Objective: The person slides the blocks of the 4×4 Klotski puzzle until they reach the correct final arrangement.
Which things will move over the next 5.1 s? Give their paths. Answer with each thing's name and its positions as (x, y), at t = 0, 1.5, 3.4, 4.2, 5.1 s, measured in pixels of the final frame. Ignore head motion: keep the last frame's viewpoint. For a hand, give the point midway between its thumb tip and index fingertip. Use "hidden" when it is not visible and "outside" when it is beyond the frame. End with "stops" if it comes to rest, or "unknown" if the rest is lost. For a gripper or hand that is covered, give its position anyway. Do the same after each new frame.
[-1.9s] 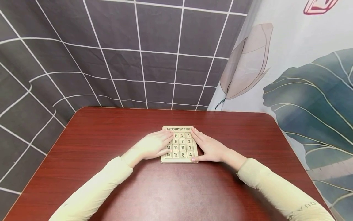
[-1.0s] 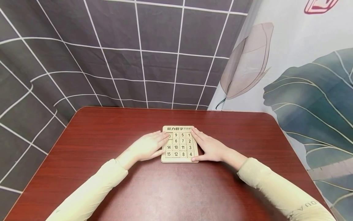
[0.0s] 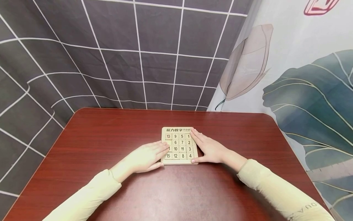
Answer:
wooden tile numbered 15: (168, 156) (168, 156) (168, 148) stops
left hand: (168, 157) (167, 166) (168, 168) (179, 166) (189, 165)

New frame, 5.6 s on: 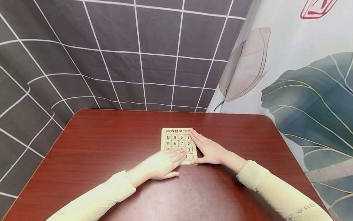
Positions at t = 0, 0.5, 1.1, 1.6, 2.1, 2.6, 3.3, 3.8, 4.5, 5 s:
wooden tile numbered 3: (189, 150) (189, 150) (189, 152) (190, 157) stops
wooden tile numbered 2: (189, 144) (189, 144) (189, 144) (189, 144) (188, 144) (189, 151) stops
left hand: (185, 166) (184, 163) (189, 162) (189, 165) (189, 153) (189, 161) (188, 146) (188, 150) (181, 146) (186, 147)

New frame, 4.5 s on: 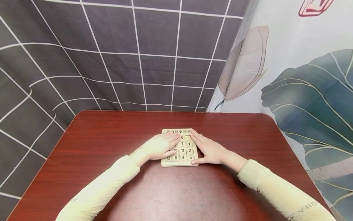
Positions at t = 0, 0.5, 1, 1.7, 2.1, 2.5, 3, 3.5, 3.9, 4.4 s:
left hand: (181, 146) (187, 146) (182, 146) (176, 146) (181, 145) (177, 145) (168, 146) (173, 146) (173, 147) (169, 153)

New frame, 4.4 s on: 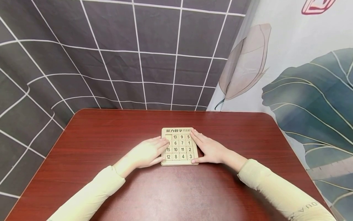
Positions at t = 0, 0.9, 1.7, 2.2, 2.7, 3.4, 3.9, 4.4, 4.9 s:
wooden tile numbered 12: (168, 157) (168, 157) (168, 157) (168, 157) (169, 157) (169, 150) stops
left hand: (169, 152) (168, 150) (168, 155) (168, 155) (167, 166) (168, 158) (175, 167) (169, 167) (171, 166)

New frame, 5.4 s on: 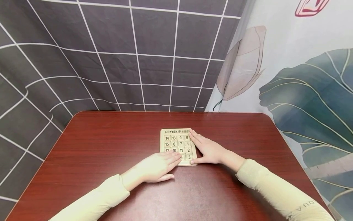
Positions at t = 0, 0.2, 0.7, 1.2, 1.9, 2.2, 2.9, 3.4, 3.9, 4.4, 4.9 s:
wooden tile numbered 3: (189, 157) (189, 157) (189, 157) (189, 157) (182, 157) stops
left hand: (180, 169) (176, 169) (176, 168) (188, 168) (179, 168) (182, 165) (187, 164) (187, 158) (187, 151) (187, 157) (187, 146)

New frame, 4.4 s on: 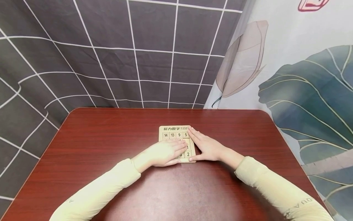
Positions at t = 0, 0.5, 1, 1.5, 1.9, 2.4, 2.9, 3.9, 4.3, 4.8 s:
left hand: (186, 155) (186, 144) (186, 149) (182, 144) (180, 142) (186, 143) (176, 143) (179, 144) (167, 143) (170, 144)

